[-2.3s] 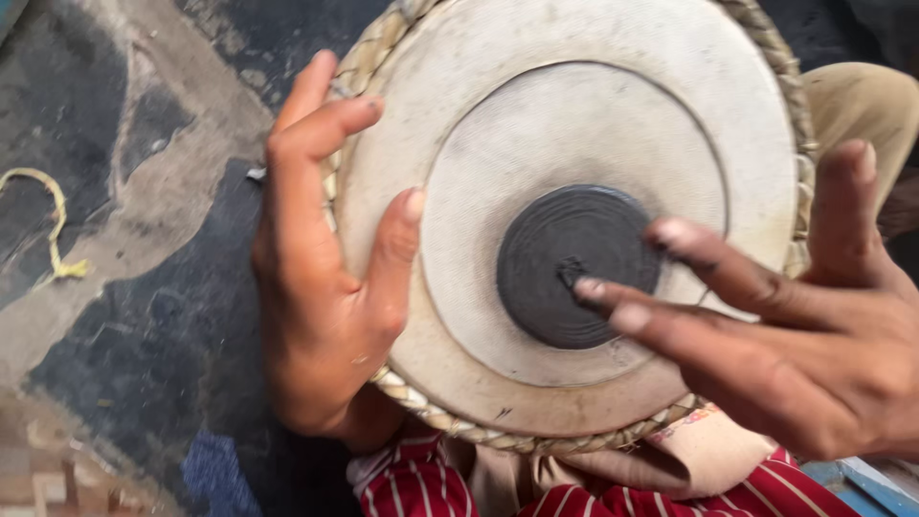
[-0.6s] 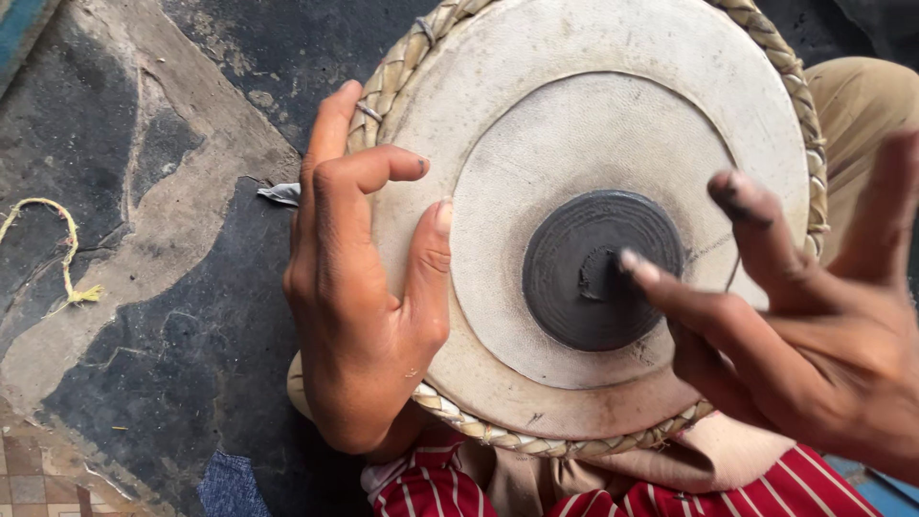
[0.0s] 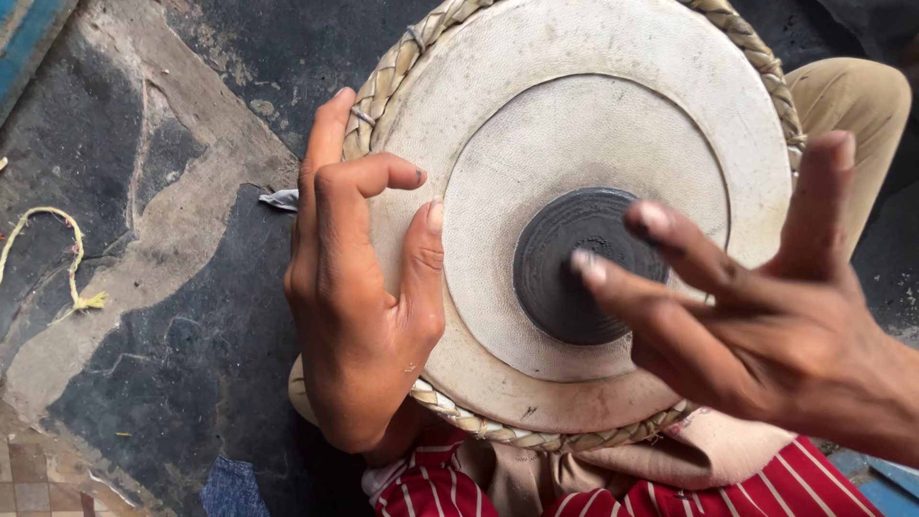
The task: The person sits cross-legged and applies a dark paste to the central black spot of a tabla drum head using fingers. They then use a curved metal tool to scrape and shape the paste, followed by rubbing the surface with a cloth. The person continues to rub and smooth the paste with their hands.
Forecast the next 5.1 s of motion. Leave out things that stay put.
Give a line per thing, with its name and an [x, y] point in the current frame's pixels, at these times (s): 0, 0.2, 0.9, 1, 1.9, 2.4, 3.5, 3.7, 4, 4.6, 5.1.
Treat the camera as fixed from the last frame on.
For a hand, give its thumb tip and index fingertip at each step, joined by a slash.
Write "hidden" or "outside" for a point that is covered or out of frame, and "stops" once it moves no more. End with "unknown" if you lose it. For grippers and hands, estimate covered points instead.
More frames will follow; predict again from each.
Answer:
tabla drum: [577, 218] [566, 219] [560, 234] [564, 228] [548, 224] [547, 223] [538, 202] stops
left hand: [435, 198]/[398, 178] [422, 205]/[389, 179] [409, 204]/[373, 198] [410, 200]/[375, 196] [402, 199]/[376, 191] [408, 197]/[376, 173] [404, 192]/[376, 159] [406, 192]/[380, 161] [403, 193]/[379, 164] stops
right hand: [658, 304]/[599, 274] [669, 304]/[613, 271] [663, 312]/[620, 281] [657, 321]/[616, 293] [654, 313]/[607, 296] [627, 306]/[580, 276] [650, 306]/[610, 280] [631, 296]/[586, 264] [639, 312]/[607, 289] [644, 318]/[614, 290] [640, 292]/[626, 257]

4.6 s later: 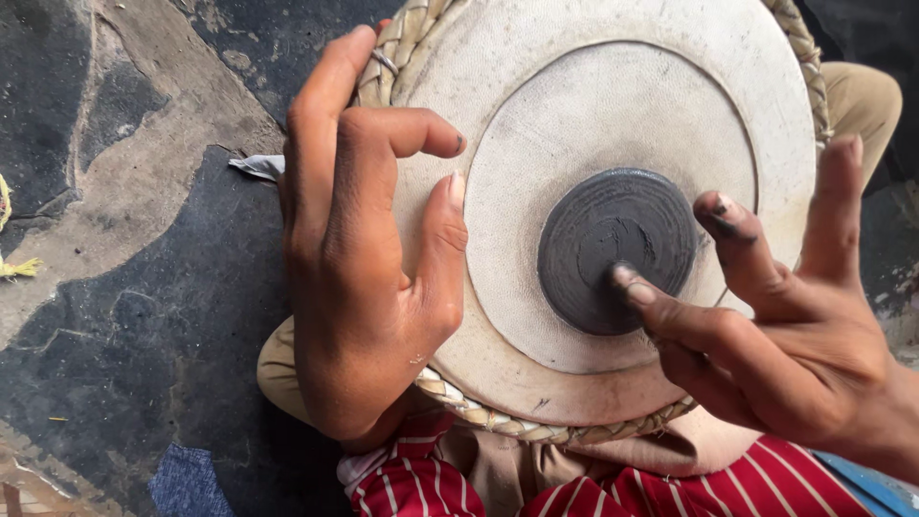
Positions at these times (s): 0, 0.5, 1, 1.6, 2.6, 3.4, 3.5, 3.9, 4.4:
tabla drum: [600, 201] [596, 197] [610, 168] [605, 171] [607, 192] [621, 194] [621, 192] [621, 194] [618, 186]
left hand: [446, 184]/[434, 141] [445, 179]/[433, 137] [380, 116]/[312, 118] [485, 196]/[454, 97] [475, 194]/[451, 137] [477, 198]/[457, 166] [476, 197]/[457, 168] [478, 200]/[460, 172] [474, 194]/[458, 167]
right hand: [668, 314]/[642, 284] [666, 288]/[657, 252] unknown

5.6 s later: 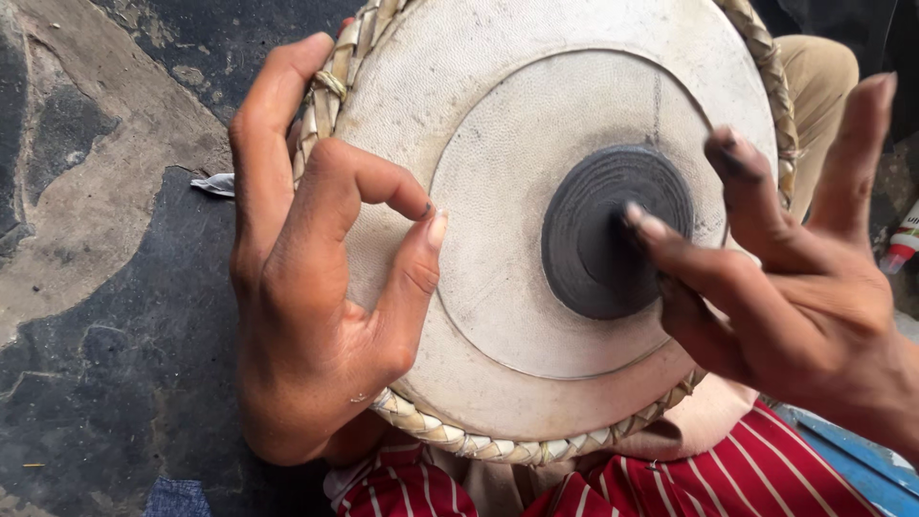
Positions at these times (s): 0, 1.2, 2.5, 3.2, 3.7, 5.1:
tabla drum: [566, 213] [571, 215] [591, 148] [591, 154] [589, 157] [615, 112]
left hand: [429, 225]/[407, 201] [394, 103]/outside [470, 196]/[424, 128] [474, 193]/[428, 129] [469, 202]/[422, 142] [472, 151]/[393, 33]
right hand: [679, 272]/[650, 234] [764, 140]/[756, 108] [685, 202]/[651, 164] [703, 214]/[664, 184] [684, 222]/[658, 172] [686, 161]/[669, 138]

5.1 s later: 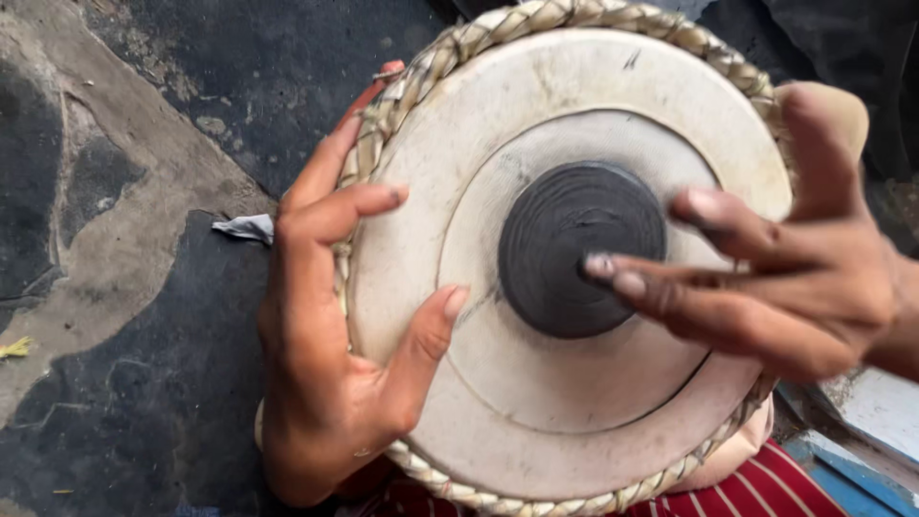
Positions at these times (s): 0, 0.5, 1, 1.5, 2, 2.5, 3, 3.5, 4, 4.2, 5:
tabla drum: [577, 258] [578, 257] [571, 258] [566, 260] [577, 248] [587, 230] [584, 232] [581, 231] [584, 230] [581, 230] [596, 249]
left hand: [450, 283]/[375, 195] [461, 285]/[417, 233] [453, 288]/[414, 237] [449, 286]/[412, 249] [452, 279]/[419, 243] [459, 270]/[434, 239] [458, 275]/[431, 242] [457, 272]/[433, 241] [457, 275]/[432, 243] [460, 276]/[434, 243] [375, 287]/[328, 300]
right hand: [657, 269]/[639, 252] [668, 258]/[669, 212] [659, 288]/[632, 272] [653, 292]/[620, 280] [656, 273]/[625, 253] [641, 262]/[624, 249] [676, 263]/[644, 244] [667, 263]/[634, 234] [664, 265]/[632, 227] [655, 285]/[631, 267] [728, 204]/[729, 154]

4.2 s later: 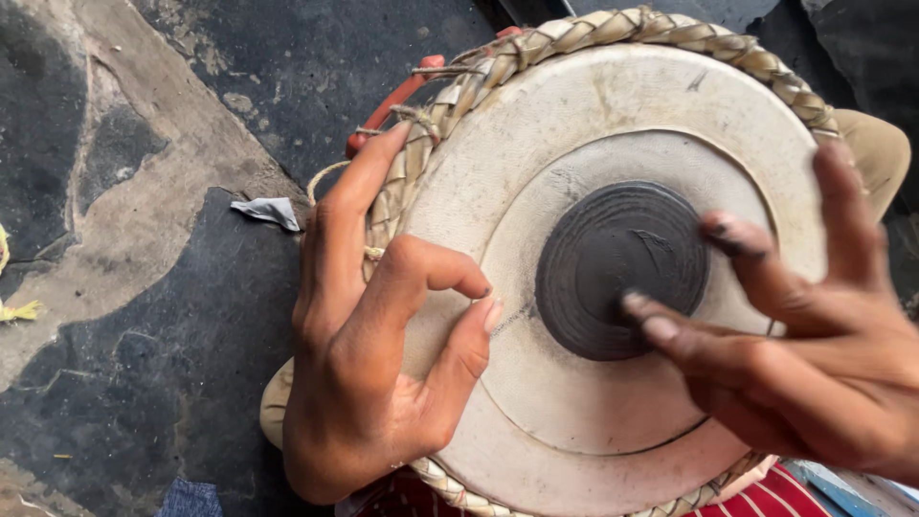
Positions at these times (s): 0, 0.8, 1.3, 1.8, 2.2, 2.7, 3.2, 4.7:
tabla drum: [615, 279] [623, 292] [620, 281] [603, 286] [597, 285] [593, 289] [584, 293] [593, 285]
left hand: [484, 310]/[463, 278] [397, 313]/[349, 322] [453, 274]/[439, 221] [447, 275]/[426, 231] [455, 269]/[422, 229] [455, 269]/[422, 235] [454, 270]/[420, 243] [453, 270]/[430, 255]
right hand: [677, 328]/[656, 310] [759, 253]/[768, 205] [680, 347]/[666, 323] [675, 330]/[631, 293] [632, 371]/[595, 333] [664, 356]/[641, 337] [650, 330]/[623, 298] [636, 353]/[615, 334]

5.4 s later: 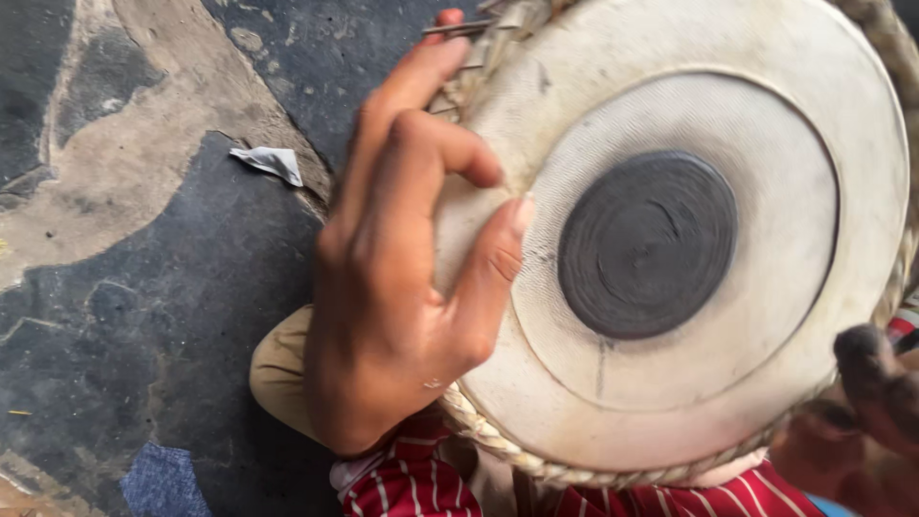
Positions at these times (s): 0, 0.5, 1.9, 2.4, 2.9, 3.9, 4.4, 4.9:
tabla drum: [675, 230] [650, 226] [639, 227] [631, 225] [633, 222] [638, 221] [641, 227] [633, 235]
left hand: [509, 201]/[473, 173] [530, 229]/[487, 124] [512, 218]/[485, 159] [510, 218]/[479, 161] [508, 212]/[485, 162] [506, 218]/[485, 172] stops
right hand: [774, 375]/[796, 327] [743, 307]/[729, 264] [682, 348]/[652, 299] [649, 324]/[630, 310] [679, 329]/[661, 305] [677, 340]/[645, 287] [644, 334]/[616, 306] [688, 330]/[659, 308]

